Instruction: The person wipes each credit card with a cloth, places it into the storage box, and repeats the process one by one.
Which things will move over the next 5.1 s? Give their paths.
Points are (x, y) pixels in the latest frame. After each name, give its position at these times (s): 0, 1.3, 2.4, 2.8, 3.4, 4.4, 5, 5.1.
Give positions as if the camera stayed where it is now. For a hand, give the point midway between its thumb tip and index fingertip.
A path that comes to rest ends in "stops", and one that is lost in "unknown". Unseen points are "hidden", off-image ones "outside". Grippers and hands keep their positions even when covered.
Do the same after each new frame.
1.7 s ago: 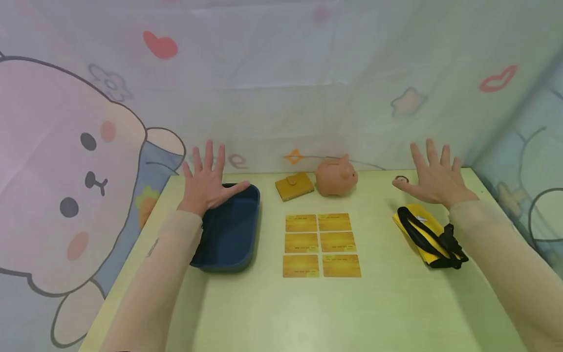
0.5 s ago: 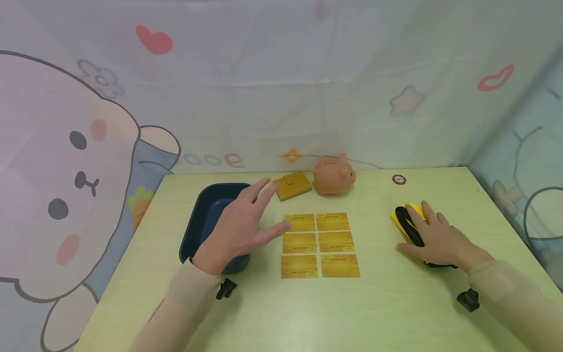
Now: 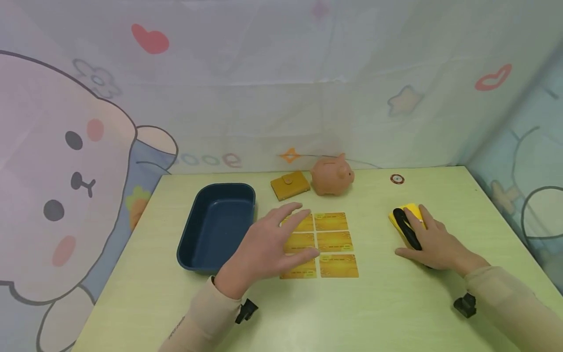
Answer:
yellow cloth with black trim: (413, 227) (411, 224) (368, 213) (364, 212) (359, 206) (360, 198) (340, 208) (338, 209)
gold credit card: (340, 266) (340, 266) (340, 266) (341, 266) (342, 272) (331, 232) (326, 223) (325, 224)
left hand: (309, 229) (326, 261) (327, 263) (327, 263) (328, 266) (320, 224) (310, 208) (311, 208)
right hand: (392, 226) (396, 216) (355, 205) (351, 204) (346, 201) (346, 193) (330, 205) (328, 207)

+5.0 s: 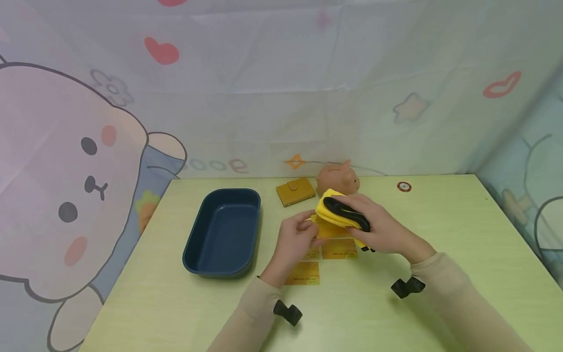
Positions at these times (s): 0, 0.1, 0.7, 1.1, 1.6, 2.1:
yellow cloth with black trim: (342, 214) (340, 215) (335, 217) (337, 217) (346, 218) (356, 212)
gold credit card: (330, 229) (329, 230) (326, 230) (323, 224) stops
right hand: (335, 211) (332, 213) (325, 220) (329, 223) (338, 223) (349, 217)

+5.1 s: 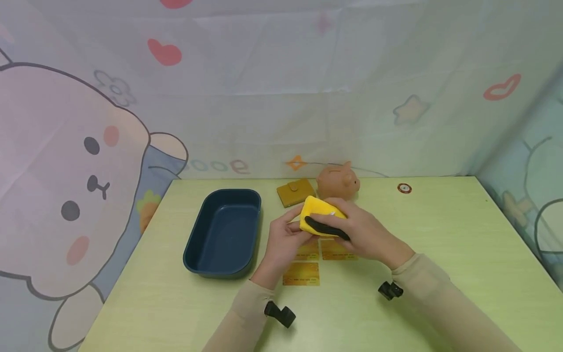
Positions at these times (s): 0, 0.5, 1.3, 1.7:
yellow cloth with black trim: (324, 218) (329, 219) (339, 215) (344, 207)
left hand: (309, 213) (304, 213) (297, 211) (293, 212)
right hand: (316, 224) (325, 224) (333, 220) (337, 211)

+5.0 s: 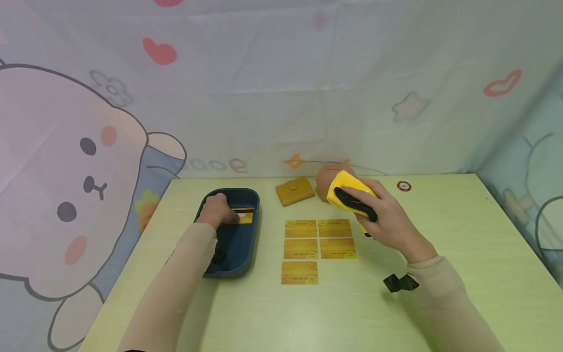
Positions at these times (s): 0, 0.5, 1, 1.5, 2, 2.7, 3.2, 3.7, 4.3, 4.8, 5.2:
yellow cloth with black trim: (352, 196) (355, 195) (362, 196) (369, 200) (373, 203) (372, 206) (368, 205) (367, 205) (367, 205) (367, 205) (363, 205)
gold credit card: (338, 248) (338, 248) (338, 248) (338, 248) (338, 248) (339, 249) (341, 251) (342, 251) (344, 251) (345, 245) (340, 233)
left hand: (234, 210) (235, 194) (275, 197) (312, 230) (323, 243) (325, 246) (328, 244) (328, 245) (329, 241) (331, 230) (324, 222)
right hand: (344, 200) (347, 200) (352, 199) (358, 203) (362, 205) (361, 208) (358, 208) (357, 207) (357, 208) (357, 207) (352, 208)

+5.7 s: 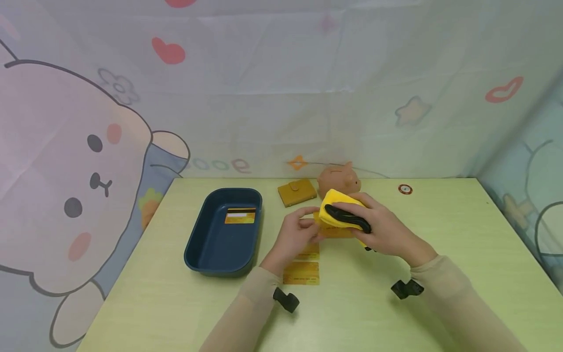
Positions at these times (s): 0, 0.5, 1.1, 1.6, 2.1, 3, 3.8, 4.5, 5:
yellow cloth with black trim: (344, 212) (332, 217) (337, 218) (347, 216) (357, 211) (366, 205) (363, 203) (351, 207) (333, 211)
gold credit card: (334, 228) (328, 223) (321, 218) (320, 215) (319, 212) (322, 220) (324, 218) (326, 219) (324, 224)
left hand: (317, 214) (320, 211) (313, 209) (310, 207) (307, 206) (307, 215) (308, 218) (307, 213) (312, 213)
right hand: (336, 216) (323, 222) (331, 224) (342, 222) (350, 216) (357, 210) (356, 208) (344, 212) (327, 215)

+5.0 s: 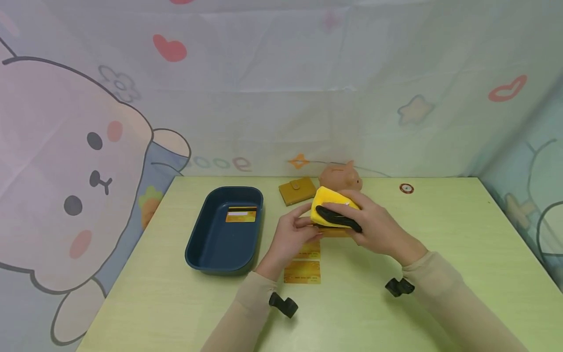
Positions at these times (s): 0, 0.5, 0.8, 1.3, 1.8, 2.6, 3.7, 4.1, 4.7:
yellow cloth with black trim: (335, 210) (327, 216) (328, 215) (337, 217) (343, 219) (353, 212) (370, 212) stops
gold credit card: (325, 223) (323, 221) (322, 219) (320, 217) (316, 217) (305, 213) (236, 198) (234, 203) (237, 210)
left hand: (314, 212) (315, 210) (313, 208) (310, 209) (304, 206) (291, 204) (228, 190) (226, 195) (230, 202)
right hand: (329, 214) (319, 220) (321, 221) (332, 223) (338, 225) (348, 217) (362, 217) stops

